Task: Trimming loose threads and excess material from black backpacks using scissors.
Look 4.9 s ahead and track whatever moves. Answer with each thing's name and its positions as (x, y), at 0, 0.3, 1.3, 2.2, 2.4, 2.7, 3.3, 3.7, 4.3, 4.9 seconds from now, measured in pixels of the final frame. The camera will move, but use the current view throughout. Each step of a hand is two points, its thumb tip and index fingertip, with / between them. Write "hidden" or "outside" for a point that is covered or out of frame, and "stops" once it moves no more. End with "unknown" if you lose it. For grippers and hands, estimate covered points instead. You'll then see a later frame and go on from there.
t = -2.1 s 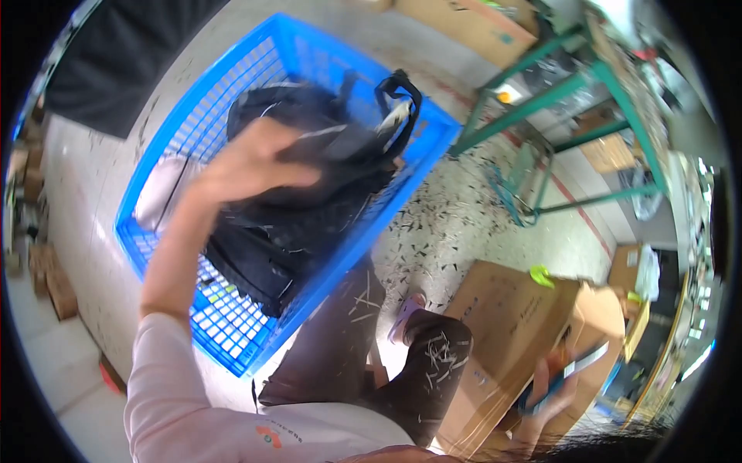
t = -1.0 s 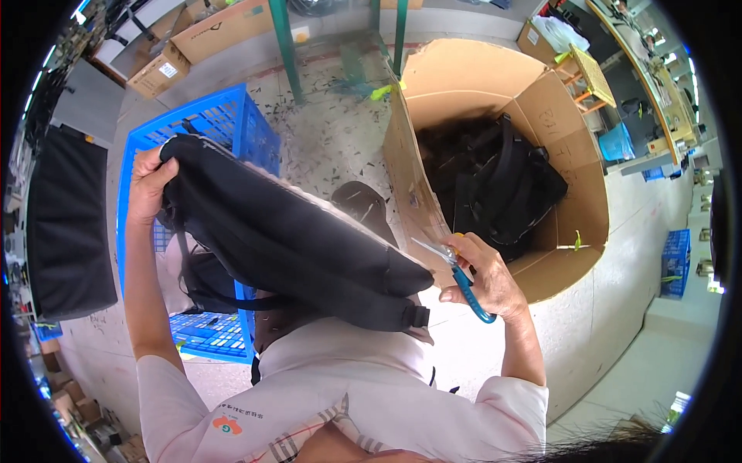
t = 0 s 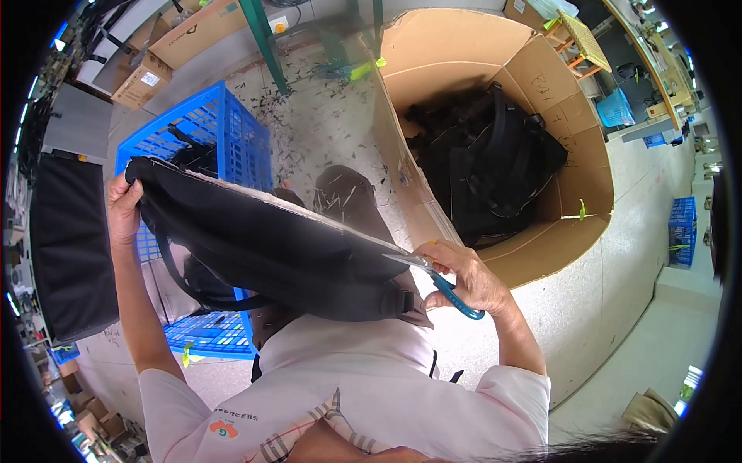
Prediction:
scissors with blue and yellow handles: (434, 272) (434, 270) (411, 265) (384, 263) (366, 259) (361, 251) (346, 234) (334, 228) (297, 218) (290, 222)
black backpack: (272, 249) (270, 248) (265, 256) (254, 261) (254, 262) (254, 263) (245, 262) (242, 258) (238, 259) (240, 265)
left hand: (139, 183)/(148, 171) (138, 181)/(147, 169) (140, 193)/(148, 185) (143, 214)/(150, 200) (145, 213)/(153, 203) (151, 219)/(155, 202) (149, 224)/(155, 207) (153, 225)/(158, 208) (160, 221)/(167, 203) (169, 220)/(173, 206)
right hand: (420, 312)/(418, 257) (419, 305)/(418, 260) (400, 294)/(403, 247) (372, 294)/(374, 244) (356, 283)/(360, 236) (355, 285)/(356, 236) (349, 269)/(337, 215) (334, 261)/(329, 212) (300, 250)/(290, 197) (293, 252)/(280, 204)

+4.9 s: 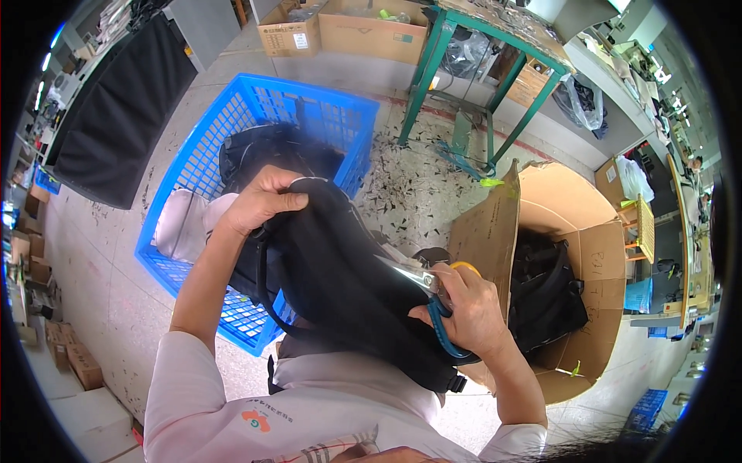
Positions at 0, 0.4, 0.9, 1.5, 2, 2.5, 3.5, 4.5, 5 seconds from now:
scissors with blue and yellow handles: (434, 288) (429, 290) (452, 274) (465, 266) (478, 261) (497, 261) (554, 293) (545, 281) (540, 294)
black backpack: (354, 289) (351, 293) (353, 288) (372, 295) (377, 297) (386, 302) (407, 213) (422, 297) (416, 309)
left hand: (308, 203)/(318, 194) (310, 209)/(320, 202) (325, 211)/(334, 203) (357, 217)/(367, 207) (373, 223)/(379, 210) (398, 228)/(394, 213) (348, 154)/(356, 136) (380, 268)/(368, 242) (379, 280)/(376, 258)
right hand: (417, 310)/(437, 271) (408, 316)/(433, 274) (425, 300)/(447, 255) (439, 295)/(466, 250) (458, 286)/(480, 238) (470, 290)/(489, 240) (521, 307)/(541, 267) (522, 313)/(546, 264) (523, 325)/(548, 274)

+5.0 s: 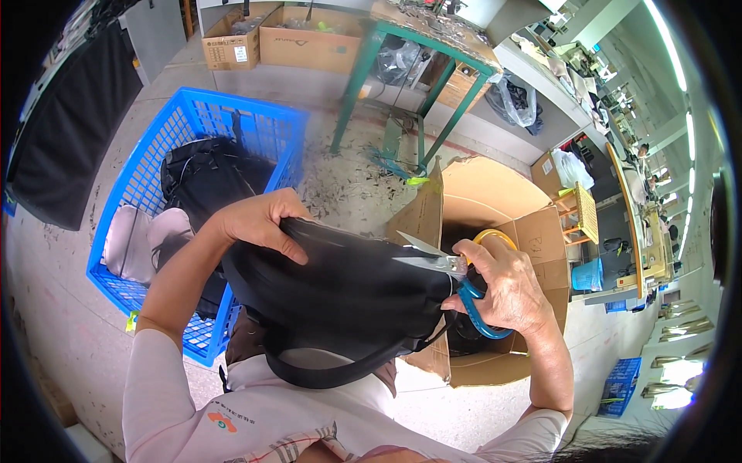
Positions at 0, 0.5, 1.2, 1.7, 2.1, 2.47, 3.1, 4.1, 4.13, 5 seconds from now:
scissors with blue and yellow handles: (463, 271) (486, 279) (452, 274) (451, 283) (448, 281) (445, 278) (431, 265) (423, 273) (419, 271) (374, 265)
black backpack: (342, 295) (342, 299) (342, 312) (332, 310) (317, 300) (312, 298) (306, 297) (299, 294) (296, 294) (278, 297)
left hand: (304, 270)/(300, 250) (323, 275)/(324, 257) (331, 292)/(327, 271) (301, 269)/(310, 235) (251, 242)/(250, 217) (242, 239)/(235, 217) (241, 252)/(226, 228) (227, 261)/(227, 216) (227, 261)/(227, 219) (227, 266)/(216, 247)
right hand: (452, 303)/(466, 251) (465, 309)/(480, 264) (446, 308)/(447, 260) (442, 310)/(453, 274) (442, 311)/(447, 268) (437, 310)/(447, 269) (427, 299)/(432, 249) (414, 301)/(423, 262) (413, 303)/(421, 262) (370, 298)/(376, 252)

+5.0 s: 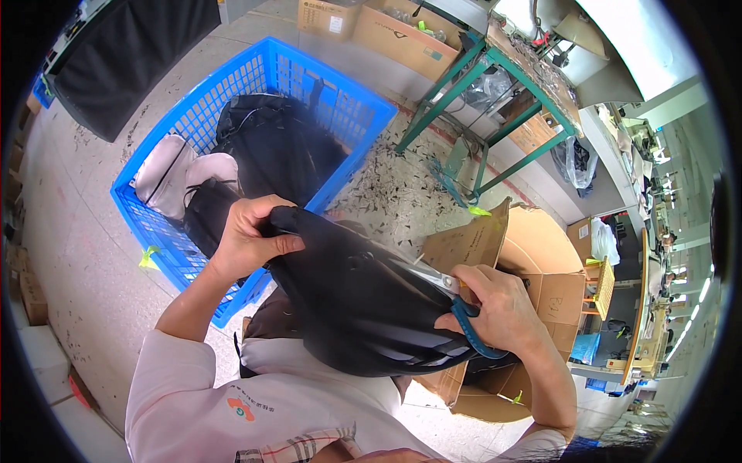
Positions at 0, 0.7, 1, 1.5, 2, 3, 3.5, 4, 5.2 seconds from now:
scissors with blue and yellow handles: (454, 292) (440, 280) (546, 287) hidden hidden (520, 270) (472, 326) (460, 354) (466, 344)
black backpack: (365, 301) (360, 294) (433, 289) hidden hidden (529, 338) stops
black backpack: (276, 153) (276, 153) (276, 153) (276, 153) (308, 102) (303, 112) (467, 321) (451, 315) hidden
left hand: (305, 248)/(300, 224) (310, 246)/(311, 222) (419, 204)/(422, 178) (255, 159)/(253, 161) (272, 148)/(262, 134) (194, 90)/(195, 56) (278, 157)/(288, 125) (255, 142)/(268, 119) unknown
right hand: (440, 320)/(460, 280) (424, 314)/(440, 269) (527, 312)/(541, 282) (592, 305)/(583, 311) (517, 326)/(506, 330) (500, 260)/(524, 246) (443, 323)/(467, 306) (434, 363)/(472, 343) (449, 354)/(479, 335)

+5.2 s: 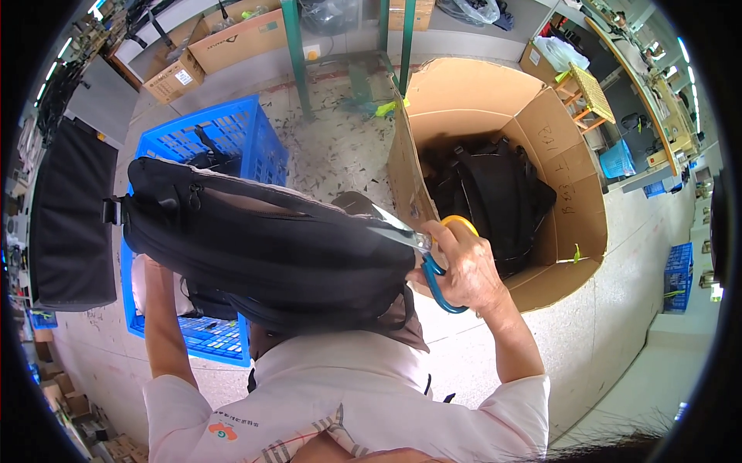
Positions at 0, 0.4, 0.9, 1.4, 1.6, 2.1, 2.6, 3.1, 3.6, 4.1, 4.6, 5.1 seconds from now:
scissors with blue and yellow handles: (425, 247) (440, 251) (417, 233) (406, 226) (404, 230) (385, 223) (379, 228) (363, 227) (346, 216) (344, 219) (327, 217) (302, 207)
right hand: (417, 268)/(432, 229) (427, 271)/(436, 232) (412, 263)/(416, 215) (400, 256)/(407, 208) (396, 257)/(403, 213) (379, 259)/(383, 205) (373, 263)/(374, 214) (356, 256)/(351, 206) (345, 250)/(337, 197) (344, 253)/(337, 201) (326, 249)/(319, 200) (301, 251)/(296, 189)

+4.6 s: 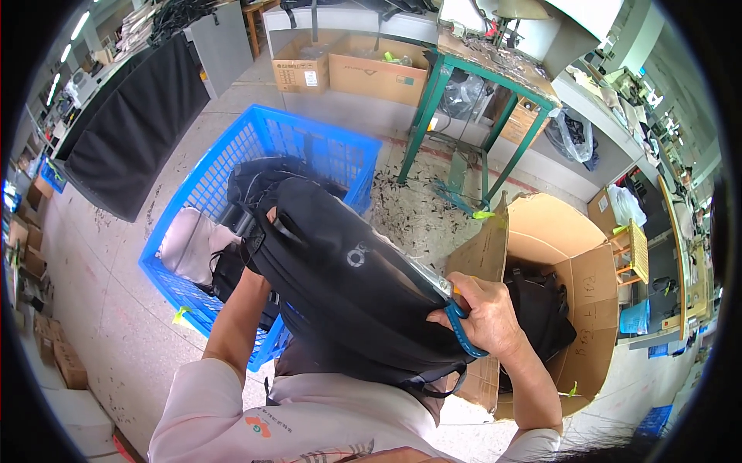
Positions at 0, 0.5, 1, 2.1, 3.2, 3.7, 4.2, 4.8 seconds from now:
scissors with blue and yellow handles: (449, 296) (442, 283) (434, 286) (418, 276) (411, 267) (414, 267) (405, 263) (406, 255)
black backpack: hidden hidden (356, 295) (351, 294) (360, 299) (362, 299) (362, 299) (375, 302)
right hand: (432, 319)/(451, 282) (423, 314)/(444, 267) (416, 320)/(434, 272) (400, 309)/(428, 274) (394, 302)/(416, 250) (396, 298)/(415, 251) (386, 298)/(405, 248) (387, 296)/(400, 235)

